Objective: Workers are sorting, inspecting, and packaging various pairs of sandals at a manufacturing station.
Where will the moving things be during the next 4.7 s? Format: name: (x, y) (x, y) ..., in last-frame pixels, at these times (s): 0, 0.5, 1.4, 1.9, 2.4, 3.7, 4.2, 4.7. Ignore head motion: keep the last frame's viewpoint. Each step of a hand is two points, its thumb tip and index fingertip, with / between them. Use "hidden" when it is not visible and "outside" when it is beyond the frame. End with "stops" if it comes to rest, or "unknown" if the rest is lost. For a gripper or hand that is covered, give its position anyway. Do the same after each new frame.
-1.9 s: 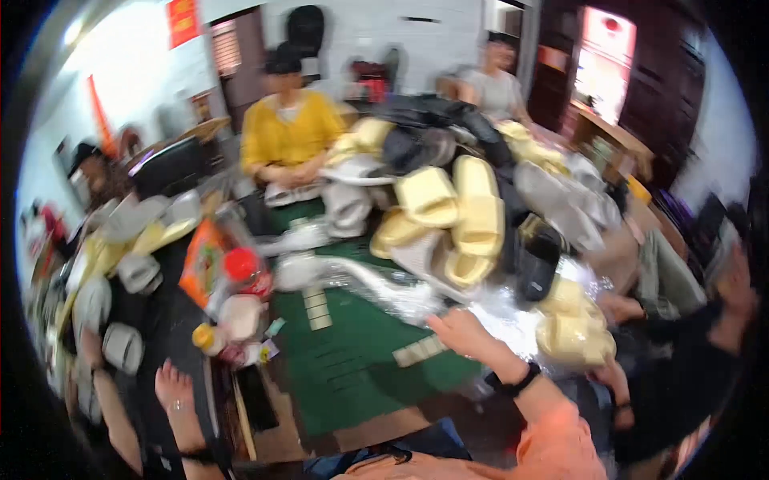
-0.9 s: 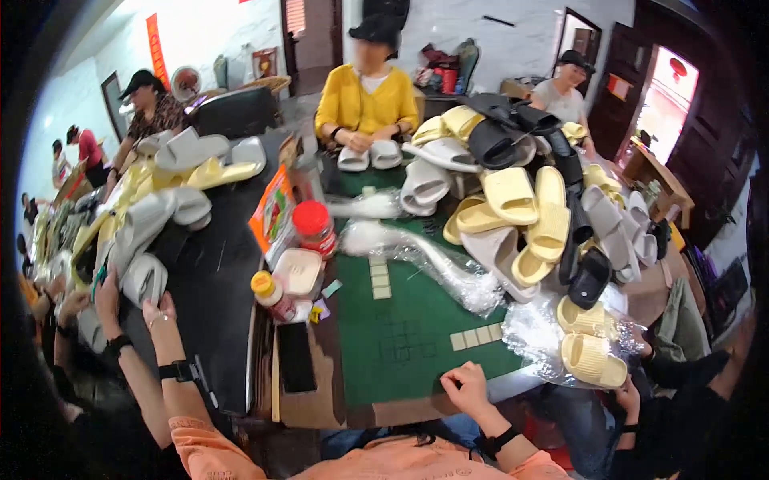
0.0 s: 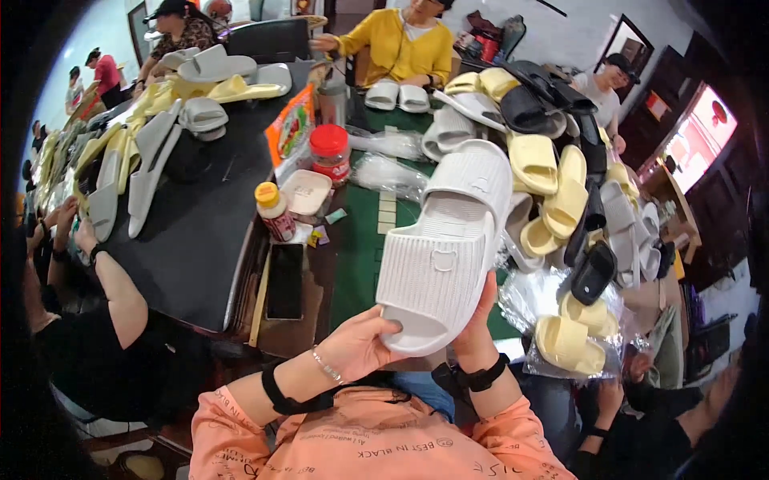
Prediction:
light grey ribbed slide sandal: (430, 278) (391, 293) (376, 268) (376, 268) (376, 268) (381, 284) stops
light grey ribbed slide sandal: (469, 198) (505, 245) (436, 270) (436, 270) (436, 270) (436, 270) (436, 270) (432, 276)
thin clear plastic tag tie: hidden hidden (501, 269) (631, 342) (541, 309) (376, 248) (404, 205) (421, 245)
left hand: (395, 324)/(408, 302) (364, 243)/(371, 244) (481, 275)/(496, 265) (476, 275)/(493, 258) (533, 312)/(532, 316) (390, 232)/(388, 235) (395, 203)/(403, 204) (424, 222)/(419, 225)
right hand: (493, 275)/(449, 250) (531, 266)/(512, 258) (505, 272)/(507, 270) (642, 355)/(626, 349) (547, 308)/(551, 312) (371, 261)/(371, 267) (465, 333)/(462, 330) (425, 279)/(422, 270)

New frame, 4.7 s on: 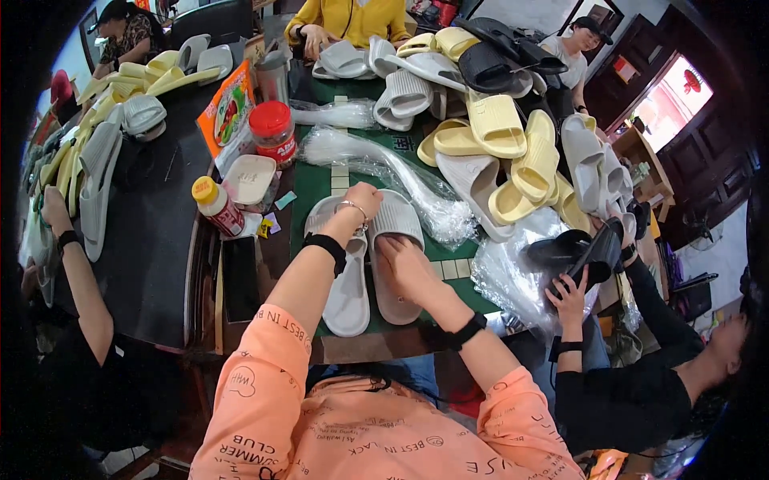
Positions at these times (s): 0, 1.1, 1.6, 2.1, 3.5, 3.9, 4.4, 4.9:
thin clear plastic tag tie: (380, 218) (362, 189) (369, 195) (383, 181) (374, 181) (368, 191) (367, 190) (354, 203)
left hand: (381, 193)/(377, 197) (353, 169)/(361, 175) (271, 279)/(244, 257) (372, 176)/(369, 179) (369, 175)/(372, 177) (364, 187)/(365, 190) (363, 188)/(363, 192) (349, 186)/(351, 189)
right hand: (387, 257)/(382, 248) (366, 197)/(369, 194) (369, 193)/(369, 194) (388, 182)/(386, 180) (379, 182)/(378, 185) (371, 192)/(371, 198) (369, 191)/(369, 199) (364, 269)/(366, 258)

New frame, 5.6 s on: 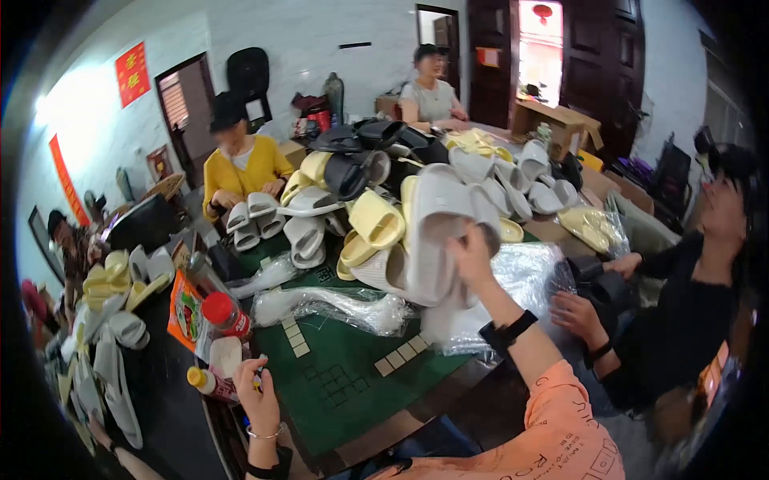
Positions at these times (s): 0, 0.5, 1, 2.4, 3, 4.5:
light grey ribbed slide sandal: (435, 234) (476, 239) (489, 242) stops
light grey ribbed slide sandal: (469, 258) (502, 256) (531, 244) stops
light grey ribbed slide sandal: (121, 408) (121, 408) (109, 400) (356, 362) (367, 359) (304, 398)
light grey ribbed slide sandal: (109, 360) (109, 360) (112, 358) (427, 349) (437, 352) (366, 371)
left hand: (265, 375)/(264, 366) (165, 389)/(163, 382) (124, 390)/(114, 381) (366, 394)/(378, 377) (363, 395)/(379, 385) (294, 405)/(283, 394)
right hand: (451, 242)/(460, 231) (494, 242)/(495, 231) (393, 388)/(388, 370) (456, 359)/(440, 354) (478, 364)/(465, 374) (393, 372)/(396, 345)

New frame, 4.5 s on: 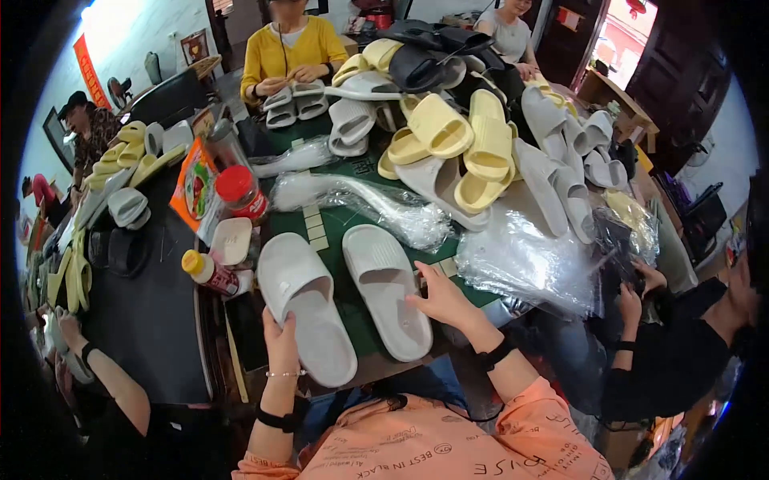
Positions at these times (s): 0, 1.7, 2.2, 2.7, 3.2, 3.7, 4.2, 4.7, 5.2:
light grey ribbed slide sandal: (305, 307) (339, 291) (339, 291) (339, 291) (339, 291) (339, 291) (339, 291) (329, 309) (327, 309)
light grey ribbed slide sandal: (387, 289) (373, 274) stops
thin clear plastic tag tie: hidden (590, 258) (506, 283) (508, 289) (474, 307) (473, 320) (338, 277) (318, 267) (315, 263)
left hand: (292, 314)/(281, 299) (419, 266)/(427, 239) (499, 284)/(509, 265) (437, 299)/(438, 304) (341, 327)/(343, 332) (365, 353)/(365, 348) (311, 238)/(308, 240) (318, 238)/(314, 245) (318, 240)/(314, 246)
right hand: (410, 294)/(419, 265) (606, 272)/(602, 274) (510, 298)/(506, 298) (569, 284)/(562, 290) (605, 284)/(599, 296) (577, 280)/(573, 296) (360, 318)/(348, 316) (313, 294)/(310, 298) (301, 280)/(294, 287)

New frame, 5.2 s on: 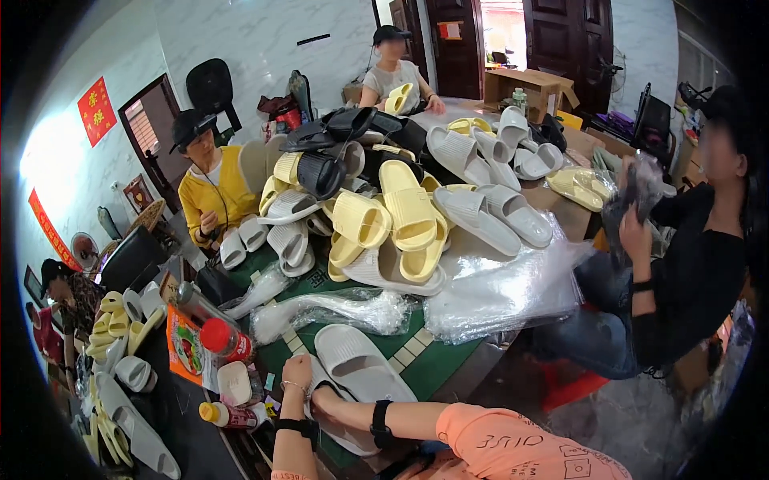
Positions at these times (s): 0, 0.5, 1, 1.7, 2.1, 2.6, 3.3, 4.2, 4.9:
thin clear plastic tag tie: (312, 374) (301, 376) (299, 379) (312, 372) (309, 374) (314, 374) (291, 348) (336, 344) (332, 344)
left hand: (306, 354)/(306, 360) (298, 360)/(292, 368) (302, 358)/(303, 366) (302, 357)/(303, 361) (298, 359)/(301, 364) (304, 359)/(305, 358) (290, 345)/(287, 339) (329, 340)/(326, 341) (325, 334)/(323, 334)
right hand: (307, 393)/(303, 401) (307, 394)/(301, 388) (308, 384)/(301, 380) (318, 381)/(313, 376) (313, 386)/(309, 386) (326, 396)/(319, 395) (409, 396)/(399, 394) (350, 382)/(343, 374) (355, 376)/(354, 373)

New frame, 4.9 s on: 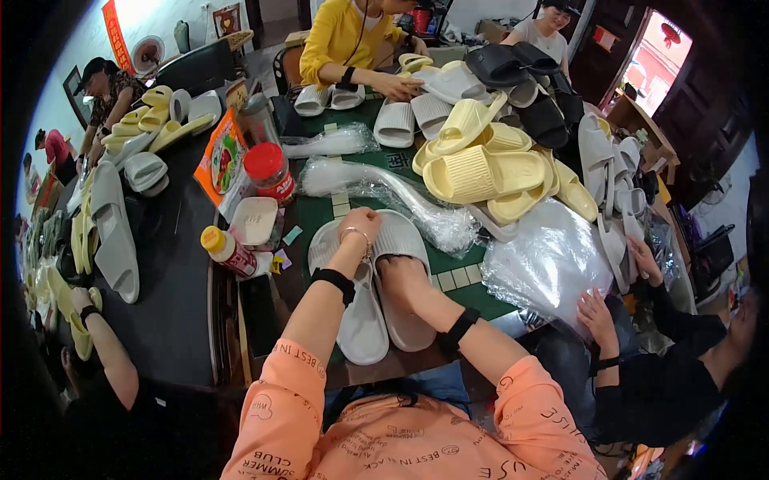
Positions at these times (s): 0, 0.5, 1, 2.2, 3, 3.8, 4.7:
thin clear plastic tag tie: (380, 230) (376, 214) (351, 219) (373, 213) (371, 214) (375, 214) (367, 217)
left hand: (377, 216)/(373, 216) (375, 214)/(370, 205) (333, 198)/(339, 198) (364, 209)/(365, 210) (367, 211)/(367, 212) (370, 212)/(369, 213) (363, 215)/(362, 214)
right hand: (386, 274)/(386, 269) (382, 237)/(389, 236) (368, 218)/(369, 219) (379, 213)/(381, 214) (376, 216)/(377, 217) (379, 216)/(380, 216) (370, 217)/(371, 218)

